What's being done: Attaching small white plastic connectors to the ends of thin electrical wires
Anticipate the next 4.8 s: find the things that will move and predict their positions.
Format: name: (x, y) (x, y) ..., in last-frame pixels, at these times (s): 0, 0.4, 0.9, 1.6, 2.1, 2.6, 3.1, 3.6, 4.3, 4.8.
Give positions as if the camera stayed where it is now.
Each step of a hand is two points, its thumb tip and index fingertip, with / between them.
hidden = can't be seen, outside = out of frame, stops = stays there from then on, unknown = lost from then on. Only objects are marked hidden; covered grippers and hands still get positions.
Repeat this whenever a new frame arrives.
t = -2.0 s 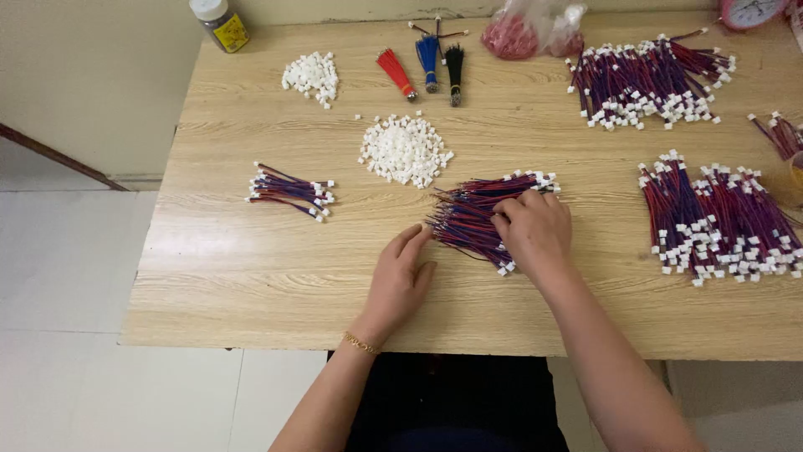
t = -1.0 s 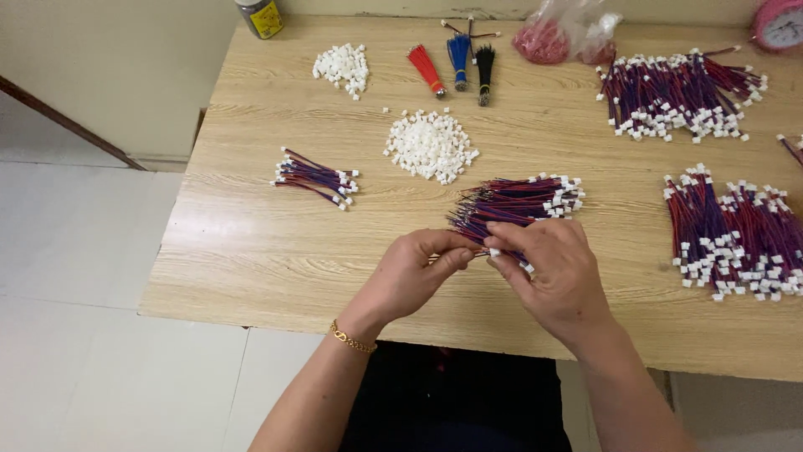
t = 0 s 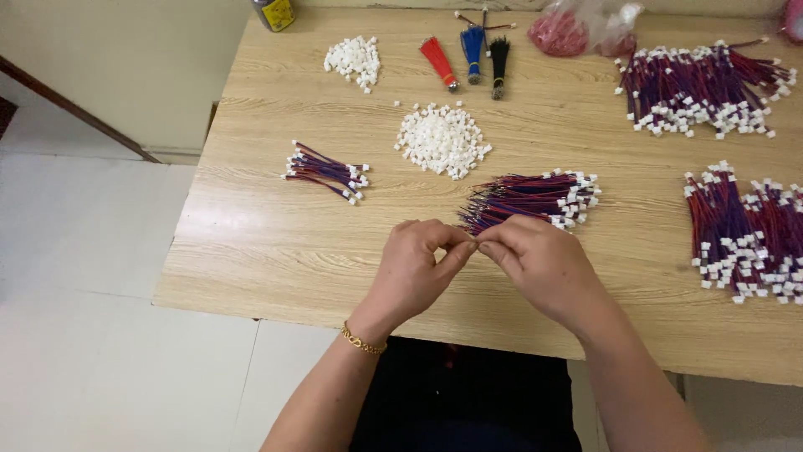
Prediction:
red, blue and black wire set with white plug: (477, 240) (478, 237) (475, 239) (464, 233) (471, 225) (478, 225) (472, 242) stops
left hand: (472, 244)/(475, 245) (450, 231)/(458, 235) (463, 237)/(464, 238) (453, 231)/(454, 234) (432, 169)/(421, 170) (433, 177)/(427, 176) (454, 242)/(458, 234) (457, 244)/(462, 244) stops
right hand: (484, 243)/(478, 243) (489, 238)/(486, 245) (487, 241)/(482, 249) (469, 235)/(470, 235) (476, 223)/(475, 223) (483, 224)/(481, 224) (474, 246)/(478, 246) (472, 248)/(474, 248) (481, 243)/(476, 241) (479, 244)/(476, 241)

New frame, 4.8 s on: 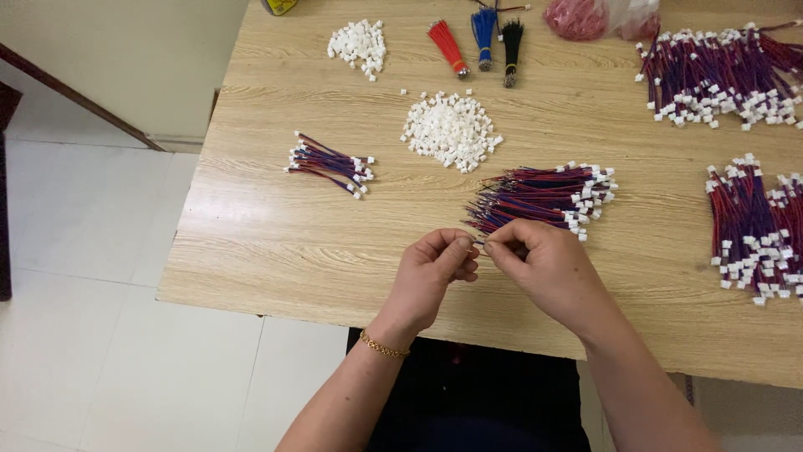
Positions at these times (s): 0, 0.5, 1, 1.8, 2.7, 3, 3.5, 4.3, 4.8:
left hand: (466, 241)/(470, 242) (451, 233)/(462, 228) (461, 241)/(468, 232) (461, 243)/(468, 232) (463, 245)/(470, 235) (464, 247)/(471, 238) (463, 246)/(470, 238) (457, 237)/(463, 229) (455, 238)/(463, 230)

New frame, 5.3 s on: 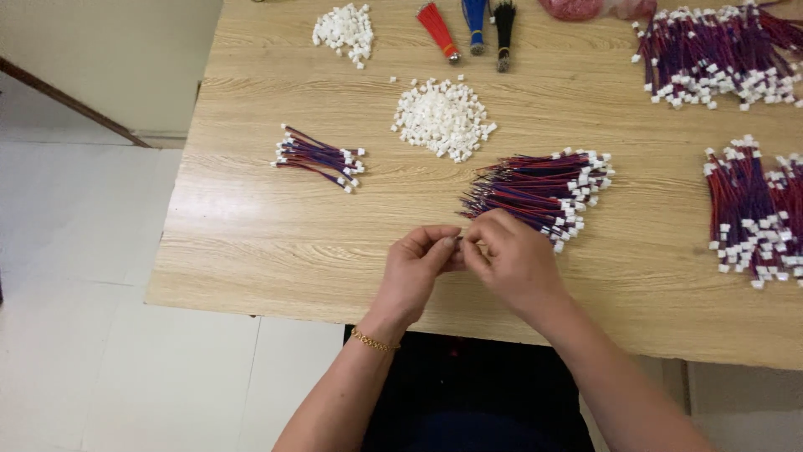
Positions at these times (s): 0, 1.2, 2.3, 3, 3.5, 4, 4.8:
red, blue and black wire set with white plug: (462, 239) (477, 270) stops
red, blue and black wire set with white plug: hidden hidden (563, 215) (469, 236) (467, 233) (495, 225) (471, 235)
small white plastic connector: (455, 239) hidden hidden hidden hidden (434, 266) (434, 266)
pile of red and blue wires with plugs on one end: (537, 192) (537, 192) (537, 192) (536, 192) (553, 164) stops
left hand: (451, 240)/(457, 232) (438, 256)/(445, 248) (449, 258)/(456, 246) (466, 241)/(471, 237) (461, 238)/(468, 234) (446, 238)/(450, 239) (455, 239)/(444, 204)
right hand: (463, 240)/(470, 246) (550, 247)/(559, 235) (563, 220)/(568, 211) (497, 240)/(499, 210) (512, 213)/(511, 179) (549, 212)/(545, 215) (480, 239)/(477, 240)

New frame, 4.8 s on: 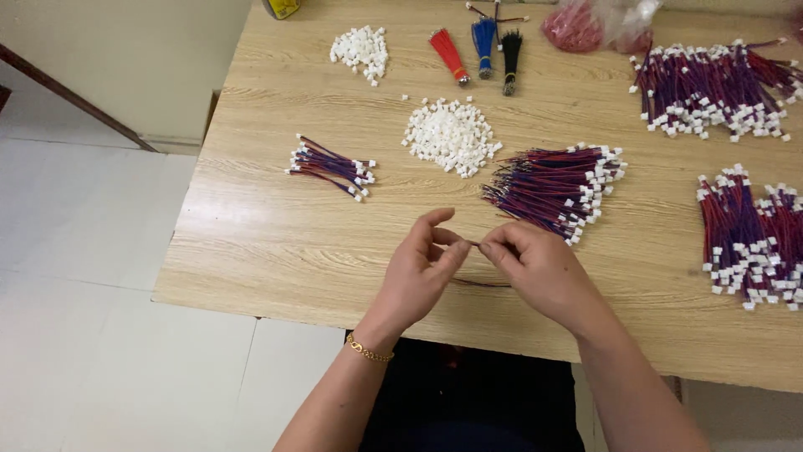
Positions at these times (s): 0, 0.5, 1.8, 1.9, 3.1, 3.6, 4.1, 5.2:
red, blue and black wire set with white plug: (477, 245) (477, 244) (473, 246) (473, 246) (468, 249) (479, 225) (485, 215) (472, 252)
left hand: (462, 248)/(452, 214) (465, 242)/(468, 242) (454, 240)/(463, 243) (453, 240)/(461, 242) (456, 244)/(460, 248) (415, 157)/(410, 149) (411, 147)/(405, 140) (447, 245)/(456, 238)
right hand: (486, 249)/(483, 250) (485, 248)/(485, 251) (482, 249)/(480, 250) (480, 252)/(479, 251) (472, 250)/(471, 249) (484, 230)/(486, 233) (492, 219)/(490, 222) (481, 261)/(483, 260)

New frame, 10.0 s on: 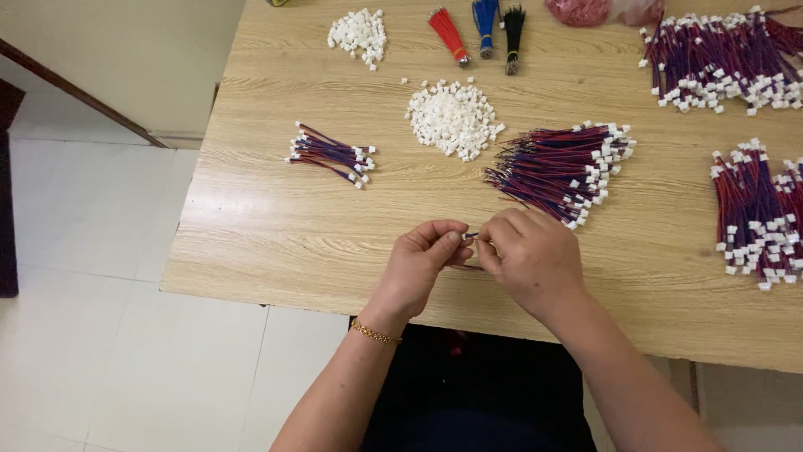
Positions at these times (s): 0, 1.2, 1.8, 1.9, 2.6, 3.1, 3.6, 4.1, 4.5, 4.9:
red, blue and black wire set with white plug: (474, 235) (480, 251) (484, 252) (486, 252) (494, 259) stops
red, blue and black wire set with white plug: hidden hidden (570, 199) (571, 196) (510, 238) (511, 228) (480, 235) (487, 226) stops
left hand: (457, 235)/(463, 228) (434, 241)/(441, 235) (445, 245)/(450, 238) (447, 243)/(453, 236) (504, 244)/(506, 229) (457, 232)/(461, 235) (476, 238)/(479, 239) (476, 228)/(475, 225) (482, 223)/(483, 224) (482, 223)/(486, 228)
right hand: (485, 237)/(489, 242) (567, 216)/(581, 204) (571, 208)/(575, 201) (579, 203)/(580, 194) (514, 242)/(514, 208) (552, 230)/(558, 190) (485, 237)/(482, 236) (495, 230)/(491, 236) (493, 231)/(491, 232) (496, 229)/(493, 242)

